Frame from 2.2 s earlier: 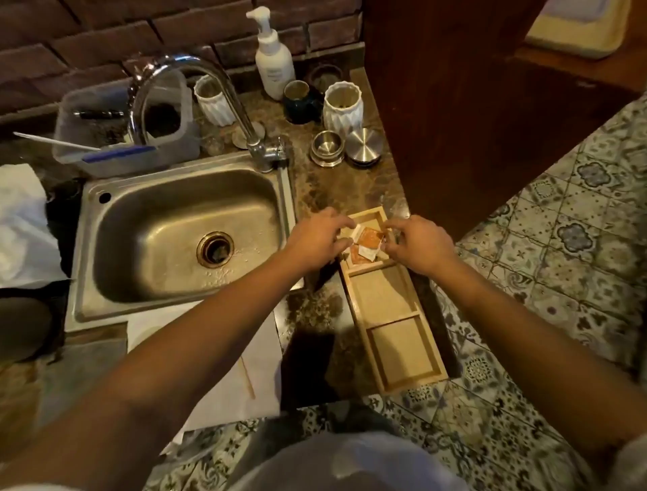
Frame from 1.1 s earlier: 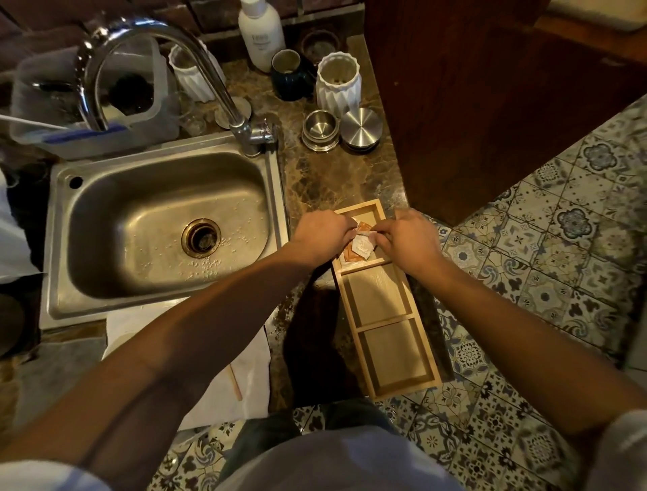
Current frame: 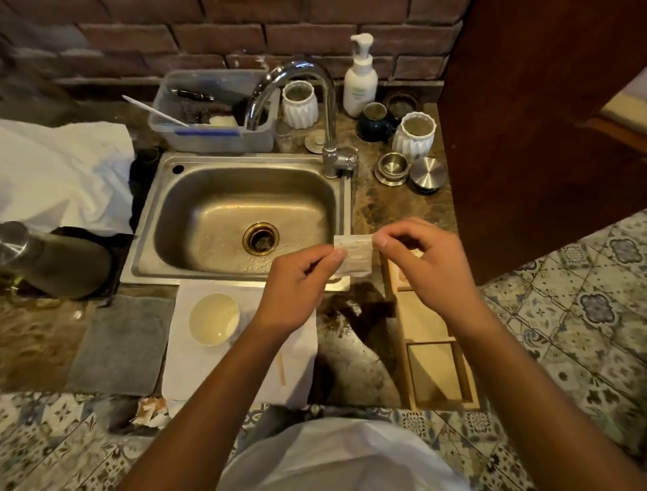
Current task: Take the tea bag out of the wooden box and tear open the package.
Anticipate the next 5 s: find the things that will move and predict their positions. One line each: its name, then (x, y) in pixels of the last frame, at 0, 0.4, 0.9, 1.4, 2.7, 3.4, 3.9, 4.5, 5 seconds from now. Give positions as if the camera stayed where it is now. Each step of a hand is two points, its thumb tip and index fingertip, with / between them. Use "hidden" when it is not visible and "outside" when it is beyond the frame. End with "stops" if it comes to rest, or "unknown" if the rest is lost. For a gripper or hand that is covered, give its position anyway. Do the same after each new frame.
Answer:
white and orange tea packet: (353, 254) (251, 291) (164, 293) (149, 318) (153, 325) (161, 365) (156, 373) (151, 362) (145, 375)
left hand: (340, 251)/(351, 268) (233, 278)/(240, 283) (140, 292)/(157, 287) (121, 299)/(133, 297) (152, 318)/(162, 317) (162, 338)/(176, 347) (151, 344)/(172, 353) (147, 333)/(160, 342) (136, 349)/(149, 358)
right hand: (380, 237)/(373, 236) (269, 278)/(262, 276) (175, 286)/(175, 282) (167, 294)/(171, 295) (159, 332)/(162, 333) (169, 342)/(166, 348) (155, 351)/(167, 360) (162, 341)/(170, 344) (153, 362)/(164, 361)

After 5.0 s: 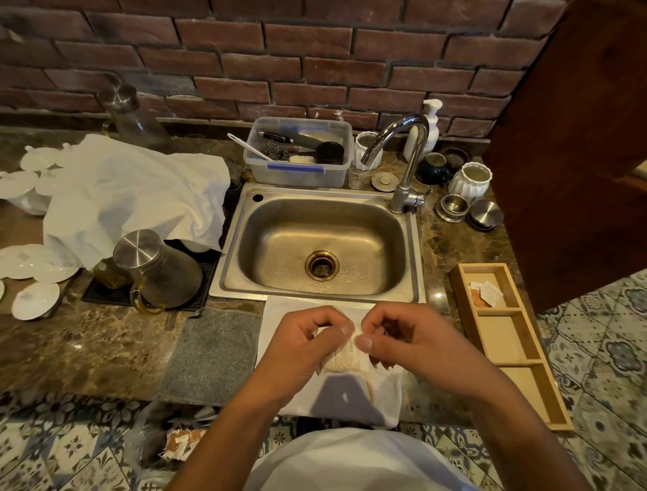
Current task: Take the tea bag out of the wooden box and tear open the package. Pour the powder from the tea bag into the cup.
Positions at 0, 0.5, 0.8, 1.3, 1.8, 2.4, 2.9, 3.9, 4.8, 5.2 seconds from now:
white and orange tea packet: (347, 353) (342, 353) (331, 344) (333, 326) (329, 323) (329, 319) (329, 324) (333, 327) (310, 313) (330, 314)
thin torn packet strip: hidden hidden hidden hidden hidden hidden hidden hidden (400, 315) (438, 330)
left hand: (350, 326)/(355, 337) (352, 330)/(358, 341) (345, 323)/(348, 332) (346, 324)/(350, 331) (345, 315)/(348, 330) (342, 321)/(350, 335) (343, 325)/(350, 343) (342, 335)/(345, 356) (327, 317)/(334, 339) (331, 315)/(349, 347)
right hand: (358, 340)/(363, 342) (355, 338)/(357, 347) (349, 329)/(351, 335) (350, 331)/(352, 344) (354, 326)/(354, 330) (349, 333)/(352, 342) (349, 334)/(348, 345) (352, 343)/(352, 350) (395, 316)/(392, 320) (434, 338)/(432, 349)

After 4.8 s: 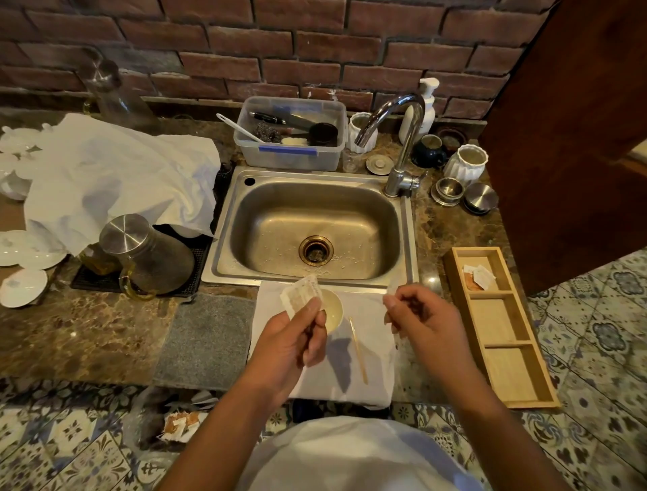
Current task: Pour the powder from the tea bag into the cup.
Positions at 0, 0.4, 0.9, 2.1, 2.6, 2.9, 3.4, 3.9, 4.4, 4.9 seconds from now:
white and orange tea packet: (302, 298) (322, 299) (331, 306) (320, 307) (330, 328) (326, 329) (321, 337) (322, 331) stops
thin torn packet strip: (392, 299) (430, 314) (434, 346) hidden hidden (421, 344) stops
left hand: (319, 302)/(326, 324) (323, 300)/(341, 331) (334, 311)/(345, 343) (323, 313)/(334, 343) (322, 326)/(324, 335) (318, 330)/(319, 342) (315, 336)/(318, 357) (317, 331)/(314, 353) (313, 327)/(311, 353) (314, 326)/(310, 350)
right hand: (388, 300)/(385, 304) (426, 321)/(424, 332) (428, 357)/(432, 368) (341, 316)/(337, 315) (347, 314)/(343, 317) (335, 333)/(341, 350) (330, 341)/(335, 357) (329, 333)/(336, 351) stops

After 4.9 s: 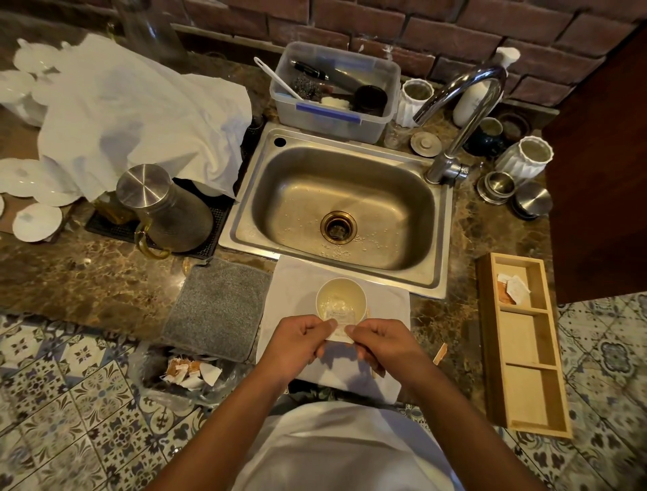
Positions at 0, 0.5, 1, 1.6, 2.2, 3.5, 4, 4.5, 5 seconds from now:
right hand: (347, 326)/(358, 351) (347, 326)/(355, 351) (350, 326)/(355, 351) (352, 325)/(357, 351) (353, 323)/(354, 348) (352, 312)/(356, 335) (351, 311)/(357, 334) (352, 325)/(352, 329) (355, 326)/(353, 329)

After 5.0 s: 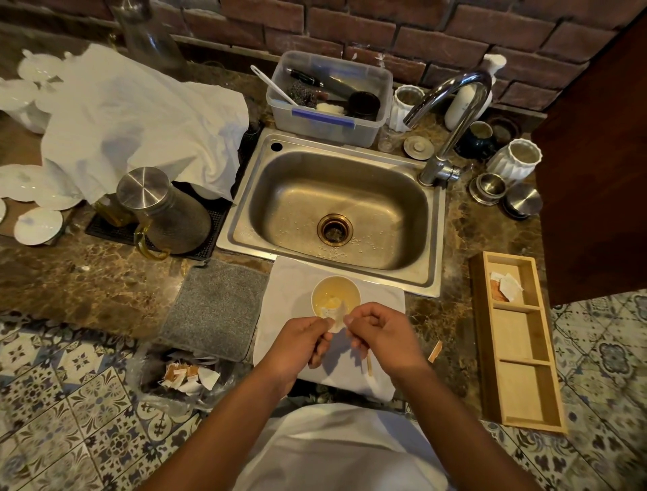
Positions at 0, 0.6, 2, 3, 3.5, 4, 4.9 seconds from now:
white and orange tea packet: (335, 317) (341, 329) (339, 361) (558, 364) (527, 367) (525, 374) (543, 380)
left hand: (332, 321)/(328, 341) (333, 322)/(329, 344) (326, 337)/(326, 353) (439, 355)/(431, 373) (432, 365)/(424, 379) (430, 367)/(423, 378) (438, 353)/(425, 362)
right hand: (350, 322)/(347, 325) (350, 319)/(350, 335) (347, 337)/(350, 357) (456, 366)/(455, 382) (445, 374)/(444, 386) (445, 378)/(443, 393) (448, 366)/(455, 365)

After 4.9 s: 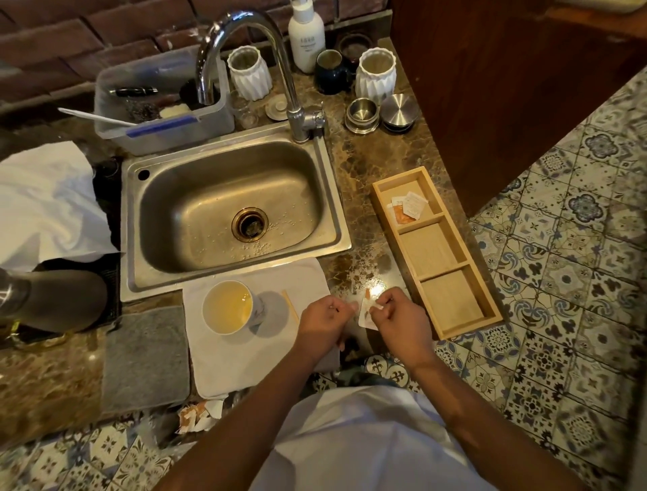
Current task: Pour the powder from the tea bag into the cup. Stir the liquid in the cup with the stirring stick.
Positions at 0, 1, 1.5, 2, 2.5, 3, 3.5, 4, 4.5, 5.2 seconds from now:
white and orange tea packet: (369, 314) (294, 342) stops
wooden stirring stick: (291, 308) (298, 322) (301, 307) (271, 266) (229, 287) (249, 293) (252, 300) (256, 298) (249, 315) (234, 298)
left hand: (356, 304)/(347, 319) (208, 317)/(218, 340) (210, 319)/(219, 342) (212, 319)/(220, 341) (213, 319)/(215, 344) (214, 317)/(214, 342) (214, 318)/(214, 343) (211, 318)/(216, 341) (210, 318)/(215, 341) (216, 321)/(217, 343)
right hand: (373, 310)/(378, 306) (294, 318)/(303, 313) (297, 310)/(303, 312) (280, 273)/(264, 277) (206, 289)/(212, 279) (257, 248)/(248, 268) (270, 279)/(278, 292) (286, 284)/(283, 289) (270, 308)/(270, 311) (240, 294)/(247, 294)

